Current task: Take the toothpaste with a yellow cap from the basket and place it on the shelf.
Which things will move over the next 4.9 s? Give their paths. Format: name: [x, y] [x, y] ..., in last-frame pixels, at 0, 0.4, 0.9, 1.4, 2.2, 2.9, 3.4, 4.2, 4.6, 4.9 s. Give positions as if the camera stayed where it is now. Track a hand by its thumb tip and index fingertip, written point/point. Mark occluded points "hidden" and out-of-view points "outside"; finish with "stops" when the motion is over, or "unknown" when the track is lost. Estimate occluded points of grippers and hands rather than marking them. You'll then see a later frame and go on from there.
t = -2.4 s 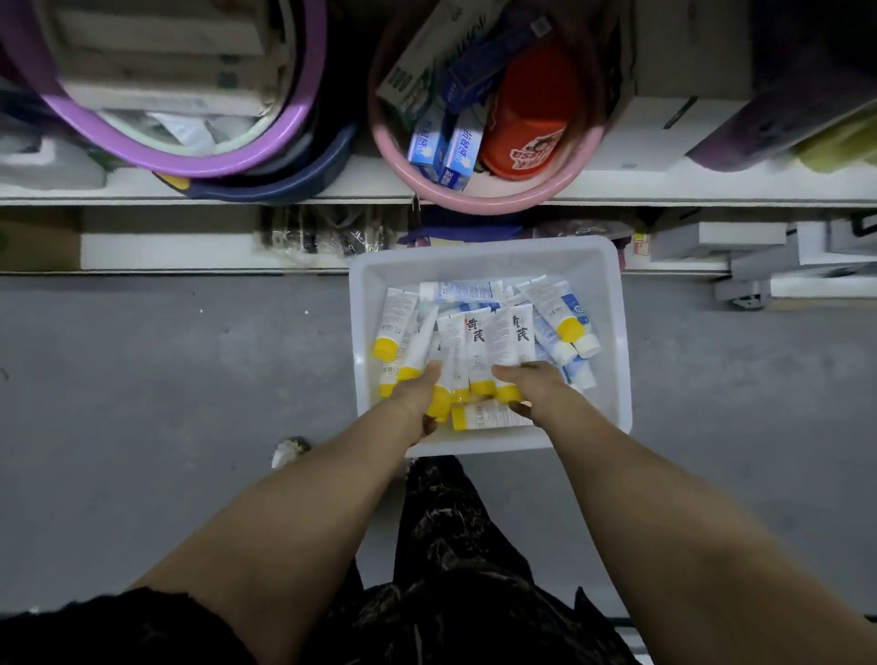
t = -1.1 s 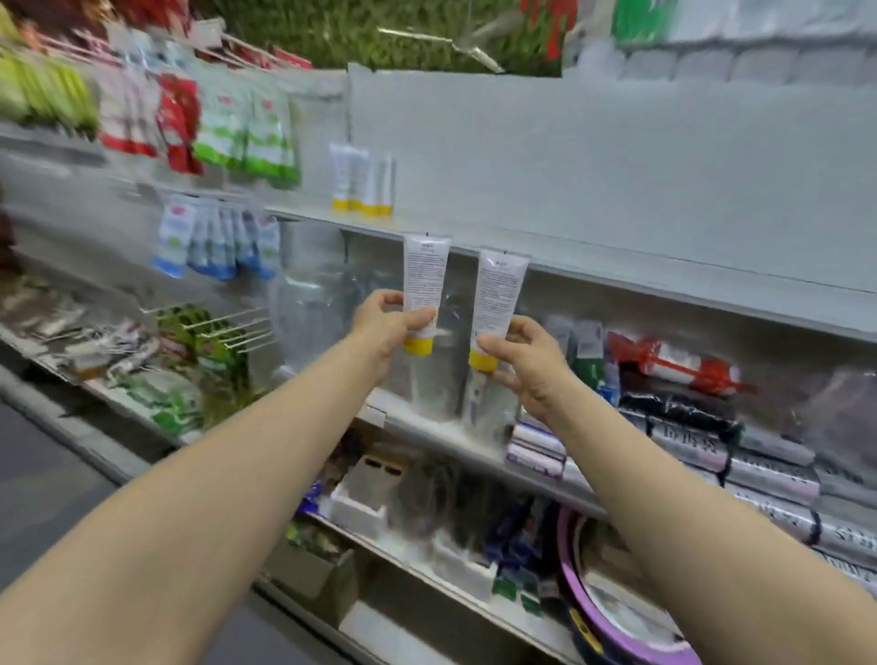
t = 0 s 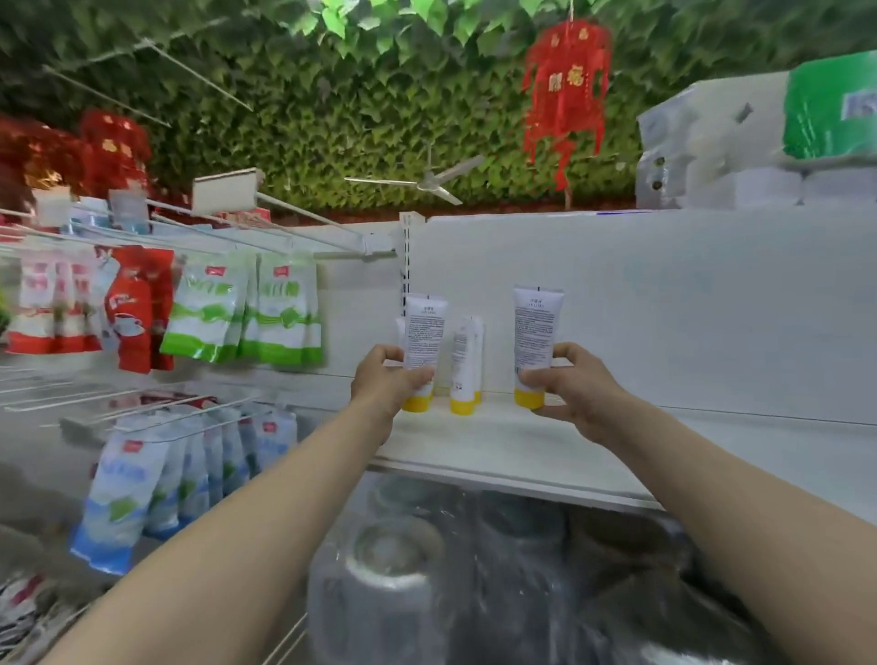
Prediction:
white toothpaste tube with yellow cap: [422, 351] [405, 366] [405, 367] [399, 370] stops
white toothpaste tube with yellow cap: [534, 347] [519, 344] [524, 357] [518, 364] stops
left hand: [434, 369]/[409, 359] [417, 379]/[395, 373] [417, 383]/[395, 375] [410, 381]/[392, 373] [408, 381]/[390, 374] [407, 382]/[388, 374] [406, 381]/[388, 373] [404, 381]/[386, 374] [409, 380]/[383, 374] [401, 367]/[353, 364]
right hand: [520, 379]/[533, 358] [503, 368]/[521, 353] [509, 377]/[528, 366] [506, 381]/[524, 373] [506, 382]/[527, 381] [509, 381]/[529, 380] [509, 382]/[529, 380] [508, 383]/[528, 384] [509, 381]/[536, 382] [544, 384]/[579, 373]

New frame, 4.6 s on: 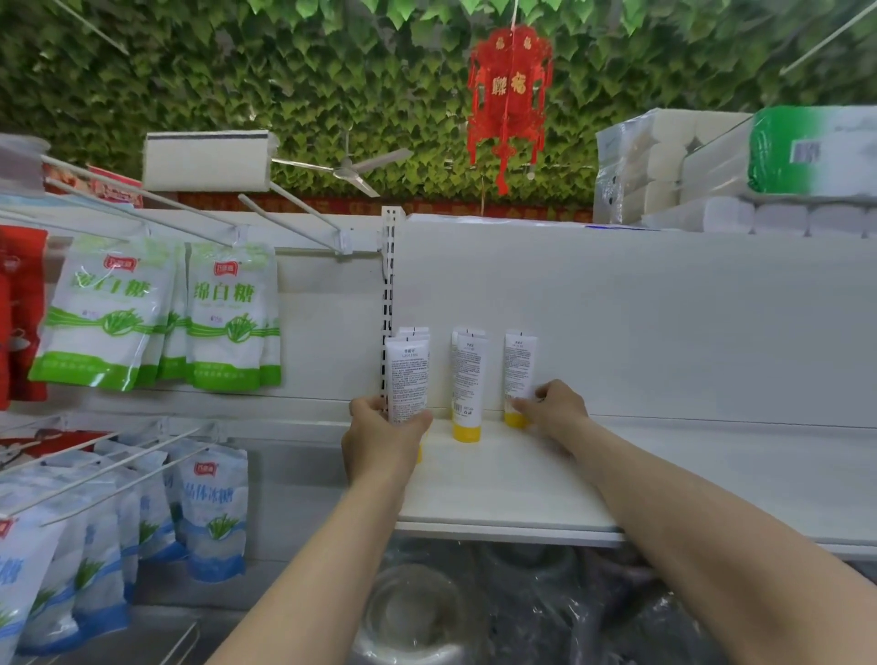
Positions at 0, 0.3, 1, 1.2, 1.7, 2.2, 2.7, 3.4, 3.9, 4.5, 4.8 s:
left hand: [427, 408]/[388, 401] [420, 394]/[350, 390] outside outside outside outside outside outside outside outside outside
right hand: [514, 399]/[537, 398] [566, 404]/[593, 391] outside outside outside outside outside outside outside outside outside

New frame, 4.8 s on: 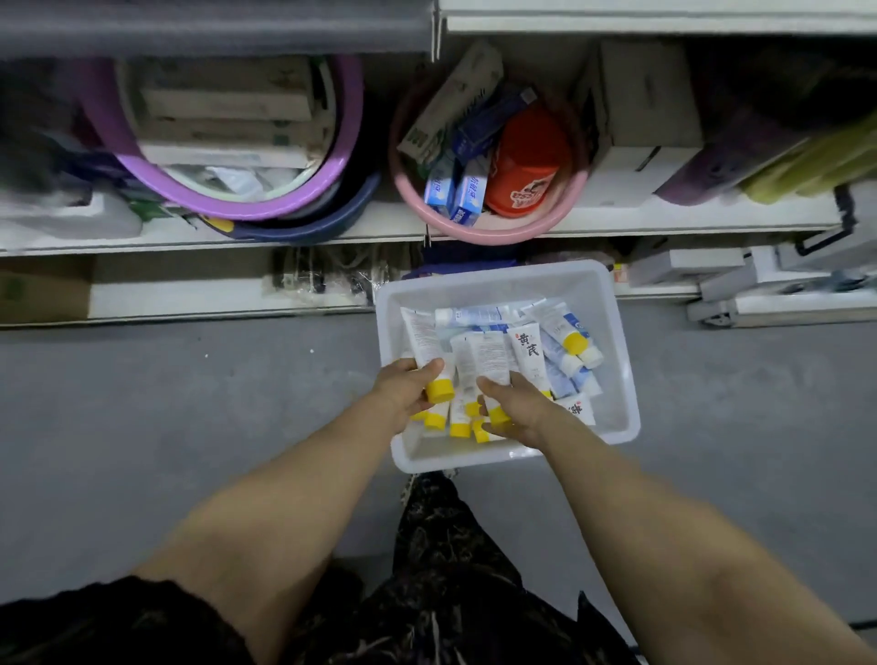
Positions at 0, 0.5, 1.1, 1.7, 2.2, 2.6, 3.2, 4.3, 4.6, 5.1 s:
white toothpaste tube with yellow cap: [428, 354] [20, 386] hidden hidden hidden hidden hidden hidden hidden hidden
white toothpaste tube with yellow cap: [493, 373] [174, 363] hidden hidden hidden hidden hidden hidden hidden hidden
left hand: [444, 364]/[437, 368] [46, 420]/[42, 396] unknown
right hand: [475, 378]/[482, 378] [147, 407]/[173, 375] unknown

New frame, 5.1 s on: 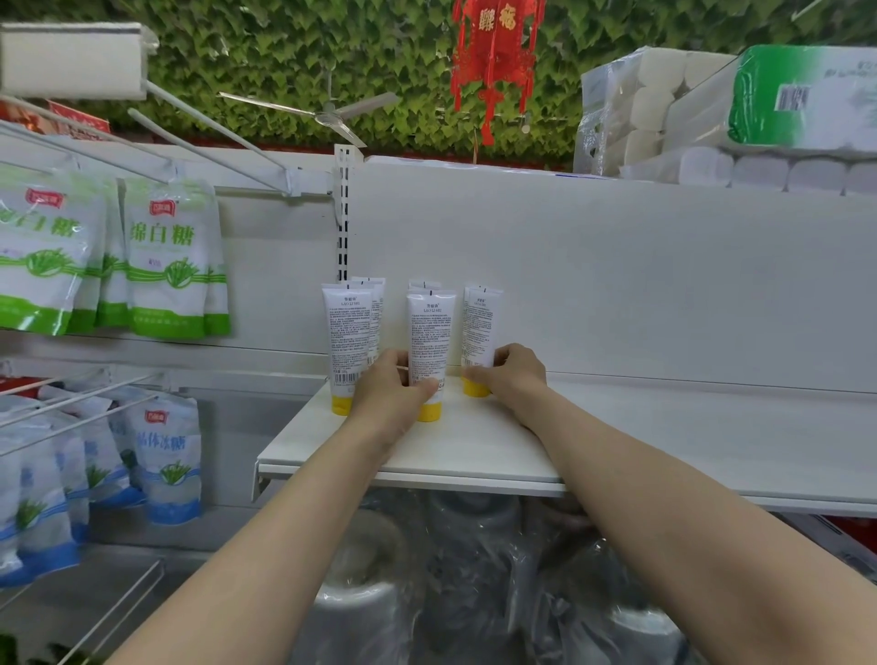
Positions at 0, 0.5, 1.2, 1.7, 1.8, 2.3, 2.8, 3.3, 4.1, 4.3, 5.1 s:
left hand: [436, 377]/[421, 360] [442, 375]/[413, 353] [523, 418]/[468, 360] outside outside outside outside outside outside outside outside
right hand: [460, 369]/[487, 366] [463, 367]/[494, 359] [718, 450]/[738, 392] outside outside outside outside outside outside outside outside

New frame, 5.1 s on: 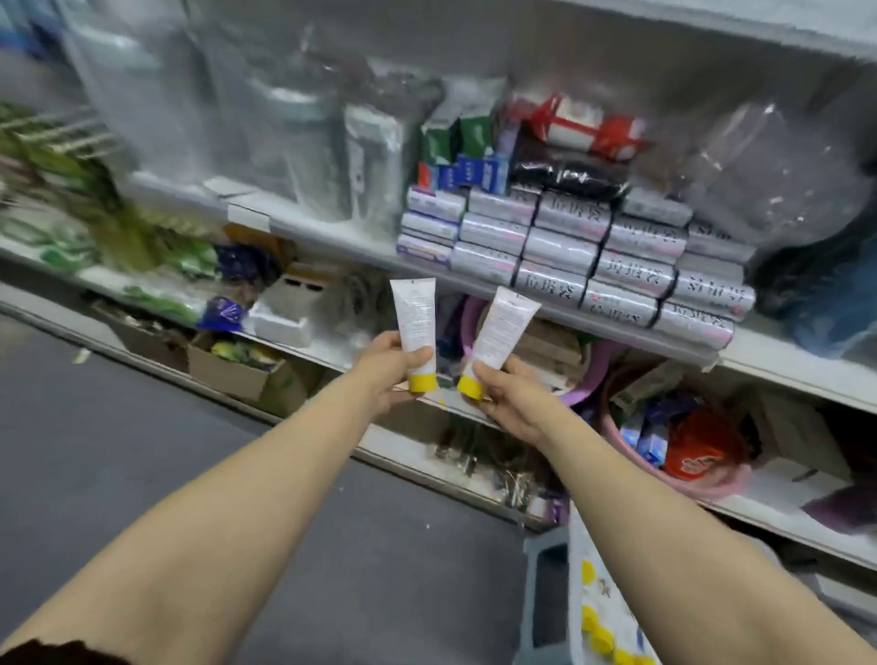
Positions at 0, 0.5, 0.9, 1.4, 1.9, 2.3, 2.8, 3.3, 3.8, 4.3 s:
white toothpaste tube with yellow cap: [417, 335] [184, 29] outside outside outside outside outside outside outside outside
white toothpaste tube with yellow cap: [496, 343] [307, 27] outside outside outside outside outside outside outside outside
left hand: [432, 353]/[420, 341] [214, 61]/[200, 59] outside outside outside outside outside outside outside outside
right hand: [472, 371]/[471, 354] [274, 70]/[290, 50] outside outside outside outside outside outside outside outside

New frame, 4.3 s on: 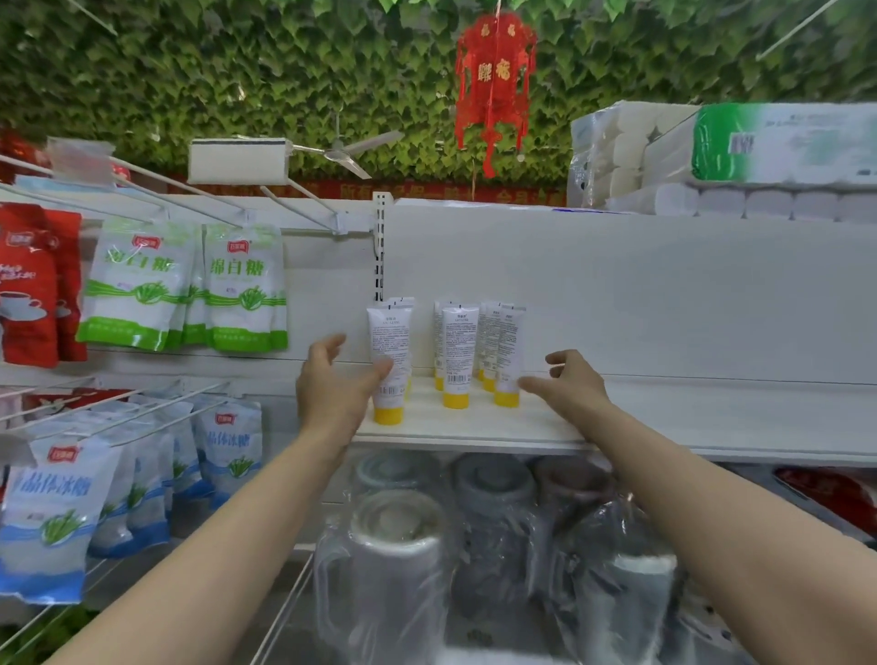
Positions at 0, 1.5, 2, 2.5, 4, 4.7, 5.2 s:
white toothpaste tube with yellow cap: hidden outside outside outside outside outside [603, 432]
white toothpaste tube with yellow cap: hidden hidden outside outside outside outside [667, 400]
left hand: [389, 358]/[345, 335] outside outside outside outside outside [617, 455]/[571, 444]
right hand: [517, 377]/[548, 360] outside outside outside outside outside [692, 449]/[675, 427]

